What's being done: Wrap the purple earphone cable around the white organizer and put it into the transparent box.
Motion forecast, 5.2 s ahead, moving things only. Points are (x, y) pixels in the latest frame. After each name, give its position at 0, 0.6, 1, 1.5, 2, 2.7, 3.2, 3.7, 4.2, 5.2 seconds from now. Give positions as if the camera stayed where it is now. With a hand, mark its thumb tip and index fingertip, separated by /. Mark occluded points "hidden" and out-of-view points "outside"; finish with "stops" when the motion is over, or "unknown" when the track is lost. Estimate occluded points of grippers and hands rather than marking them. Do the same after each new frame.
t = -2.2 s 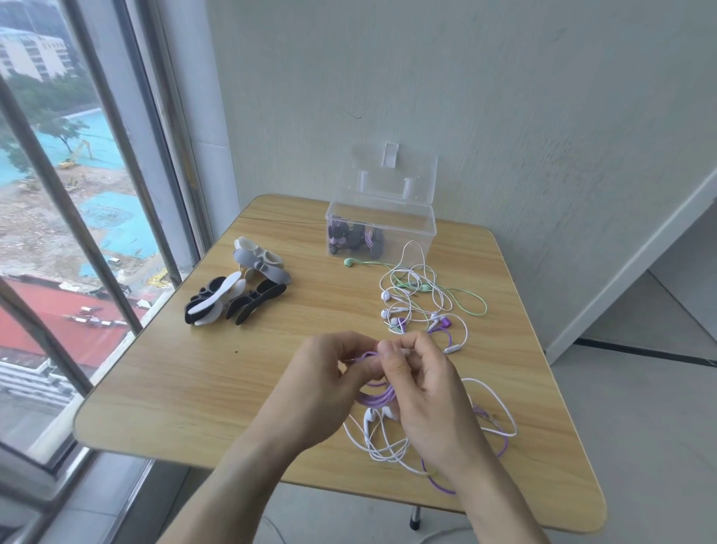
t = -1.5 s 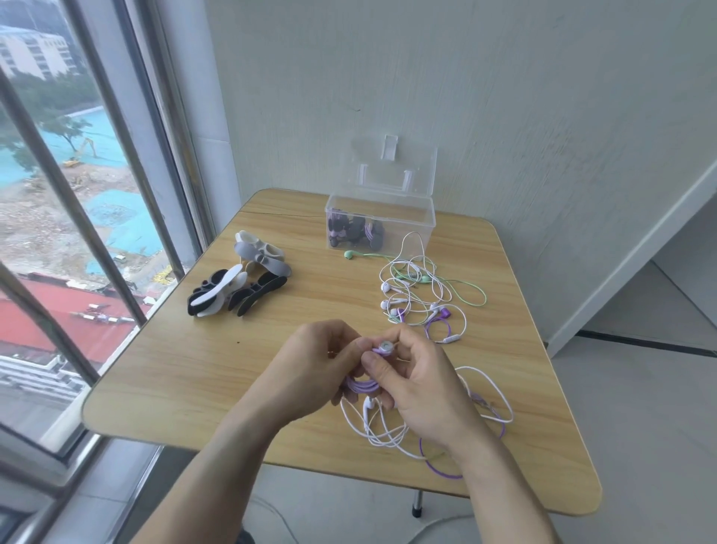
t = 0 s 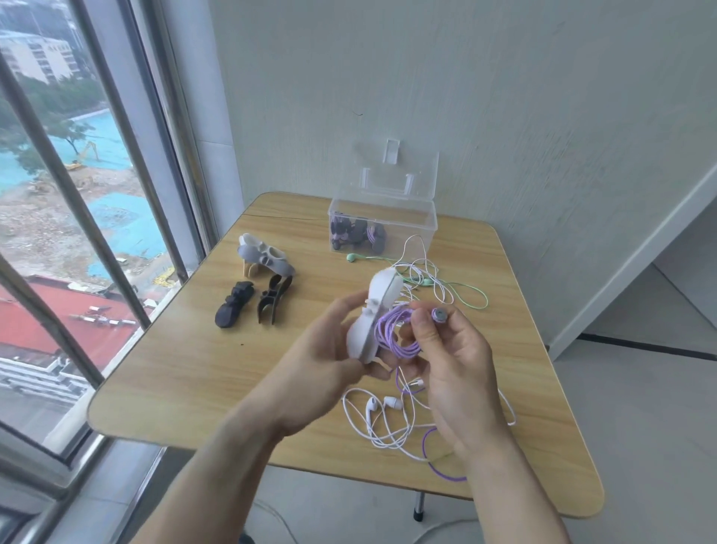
light purple coiled earphones: (400, 330) (416, 323) (417, 321) (412, 329) (389, 337) (409, 345) (409, 334) (404, 329) (406, 327) (396, 326)
white cable organizer: (373, 313) (382, 320) (380, 331) (391, 332) (393, 328) (393, 336) (391, 335) (384, 328) (385, 317) (376, 328)
left hand: (369, 378)/(386, 303) (384, 312)/(388, 345) (384, 323)/(394, 351) (392, 322)/(399, 345) (408, 338)/(402, 342) (382, 343)/(407, 313) (400, 346)/(414, 317) (383, 337)/(390, 299) (383, 332)/(392, 295) (384, 328)/(378, 308)
right hand: (414, 313)/(407, 312) (432, 309)/(424, 305) (434, 303)/(418, 310) (420, 315)/(407, 325) (408, 322)/(400, 331) (394, 346)/(392, 347) (413, 343)/(399, 326) (402, 341)/(414, 357) (398, 339)/(397, 324) (408, 340)/(404, 330)

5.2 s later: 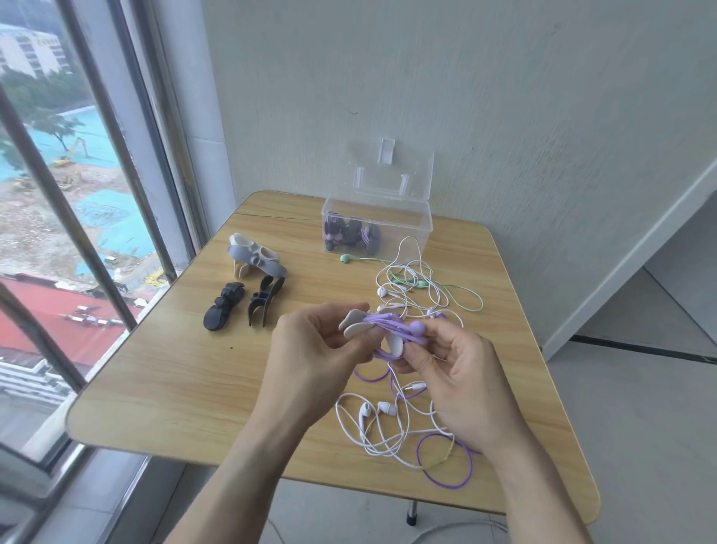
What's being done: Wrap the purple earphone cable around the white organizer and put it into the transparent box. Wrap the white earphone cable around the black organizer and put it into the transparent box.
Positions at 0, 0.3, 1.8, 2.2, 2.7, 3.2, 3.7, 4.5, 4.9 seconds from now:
light purple coiled earphones: (391, 330) (401, 324) (382, 343) (378, 343) (380, 318) (380, 203) (380, 232) (388, 238) (388, 238)
white cable organizer: (371, 332) (389, 333) (373, 323) (369, 328) (368, 302) (374, 195) (375, 225) (388, 235) (388, 235)
left hand: (379, 332)/(373, 311) (378, 320)/(385, 324) (368, 302)/(373, 334) (356, 312)/(380, 333) (329, 305)/(353, 323) (315, 298)/(331, 304) (310, 290)/(325, 294) (360, 339)/(353, 341) (383, 410)/(363, 377)
right hand: (403, 344)/(400, 333) (415, 337)/(419, 323) (416, 326)/(387, 318) (402, 321)/(389, 329) (398, 306)/(393, 306) (386, 189)/(382, 194) (384, 236)/(386, 231) (403, 264)/(410, 259) (382, 442)/(396, 390)

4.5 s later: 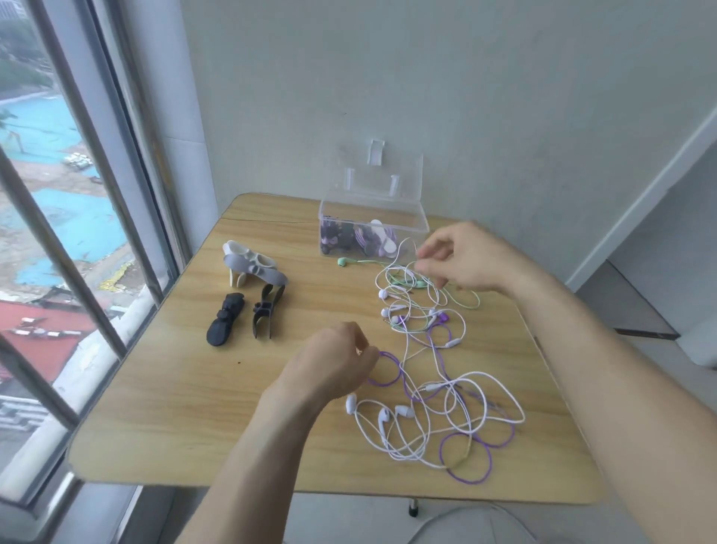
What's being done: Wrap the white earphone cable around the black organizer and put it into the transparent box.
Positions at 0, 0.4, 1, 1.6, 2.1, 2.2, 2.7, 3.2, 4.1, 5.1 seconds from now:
white earphones: (412, 424) (412, 424) (432, 391) (387, 388) (382, 393) (376, 400) (365, 422) (383, 391) (378, 316) (329, 333)
dark purple earphones: (457, 398) (457, 398) (457, 398) (416, 385) (454, 370) (455, 369) (426, 365) (426, 365) (470, 384) (435, 383)
white earphones: (423, 323) (423, 323) (423, 323) (423, 323) (398, 362) (383, 373) (419, 398) stops
left hand: (374, 346)/(365, 348) (404, 416)/(379, 384) (424, 368)/(440, 341) (301, 299)/(315, 301) (273, 336)/(293, 320) (272, 335)/(292, 328) (242, 359)/(276, 321) (381, 407)/(381, 402) (246, 278)/(273, 296) (246, 292)/(277, 313)
right hand: (412, 269)/(418, 264) (405, 448)/(412, 394) (440, 343)/(423, 346) (418, 410)/(418, 402) (479, 347)/(471, 352) (491, 344)/(485, 350) (420, 369)/(419, 352) (397, 380)/(402, 391) (482, 332)/(480, 355) (427, 379)/(435, 389)

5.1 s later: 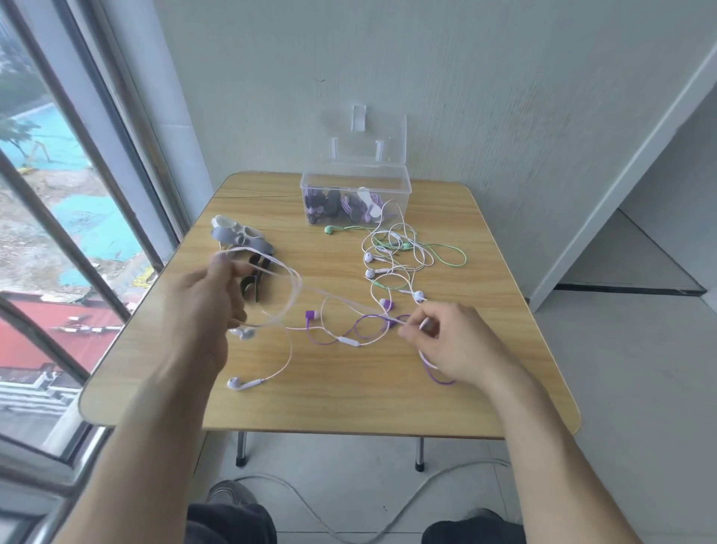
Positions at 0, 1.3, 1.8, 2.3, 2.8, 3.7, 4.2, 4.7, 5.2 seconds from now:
white earphones: (300, 288) (330, 301) (342, 284) (378, 280) (371, 277) (351, 328) (362, 323) (353, 319) (362, 349)
dark purple earphones: (398, 326) (484, 337) stops
left hand: (220, 254)/(249, 271) (300, 284)/(301, 298) (216, 273)/(222, 283) (346, 358)/(335, 363) (306, 350)/(318, 349) (336, 323)/(356, 329) (365, 310)/(380, 326) (348, 311)/(363, 293) (334, 364)/(365, 373)
right hand: (402, 329)/(410, 338) (372, 329)/(386, 353) (483, 288)/(477, 296) (512, 271)/(512, 262) (497, 284)/(509, 276) (371, 342)/(366, 335) (383, 313)/(373, 318) (357, 341)/(347, 350) (360, 371)/(374, 389)

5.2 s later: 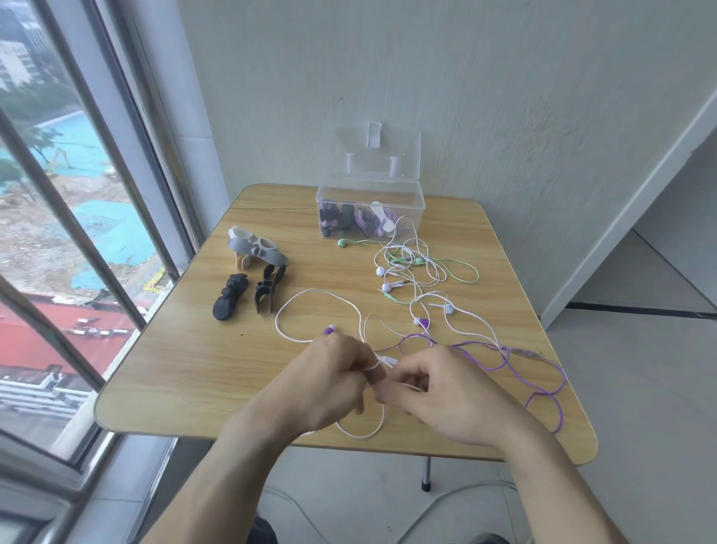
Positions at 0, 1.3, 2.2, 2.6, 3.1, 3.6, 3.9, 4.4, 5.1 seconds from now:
white earphones: (375, 365) (358, 351) (372, 358) (365, 356) (329, 340) (368, 352) (366, 346) (329, 300) (379, 366)
left hand: (347, 379)/(378, 389) (360, 311)/(384, 322) (366, 361)/(373, 377) (368, 337)/(345, 357) (327, 298)/(340, 308) (367, 340)/(348, 368) (363, 319)/(354, 353) (328, 279)/(340, 273) (384, 339)/(353, 386)
right hand: (374, 387)/(387, 406) (391, 320)/(380, 347) (372, 348)/(372, 373) (377, 334)/(385, 367) (336, 382)/(354, 407) (379, 328)/(378, 345) (387, 321)/(384, 354) (348, 373)/(347, 382) (386, 323)/(395, 367)

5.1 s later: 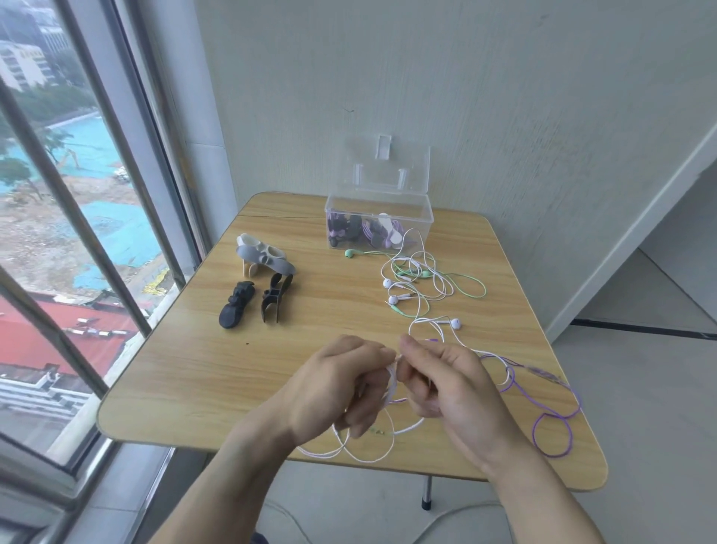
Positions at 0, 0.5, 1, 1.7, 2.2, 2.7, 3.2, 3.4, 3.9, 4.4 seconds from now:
white earphones: (389, 381) (332, 303) (358, 308) (390, 364) (324, 300) (395, 371) (352, 320) (315, 307) (369, 329) (375, 336)
left hand: (394, 354)/(362, 401) (307, 280)/(343, 279) (361, 313)/(376, 321) (388, 329)/(347, 349) (317, 283)/(335, 275) (387, 327)/(395, 374) (333, 291)/(310, 329) (296, 288)/(310, 299) (377, 326)/(375, 354) (374, 304)/(357, 346)
right hand: (397, 338)/(405, 383) (392, 354)/(380, 368) (374, 372)/(373, 397) (417, 342)/(403, 364) (387, 364)/(382, 378) (401, 345)/(392, 362) (415, 346)/(411, 356) (393, 362)/(384, 379) (398, 363)/(381, 378) (408, 350)/(398, 362)

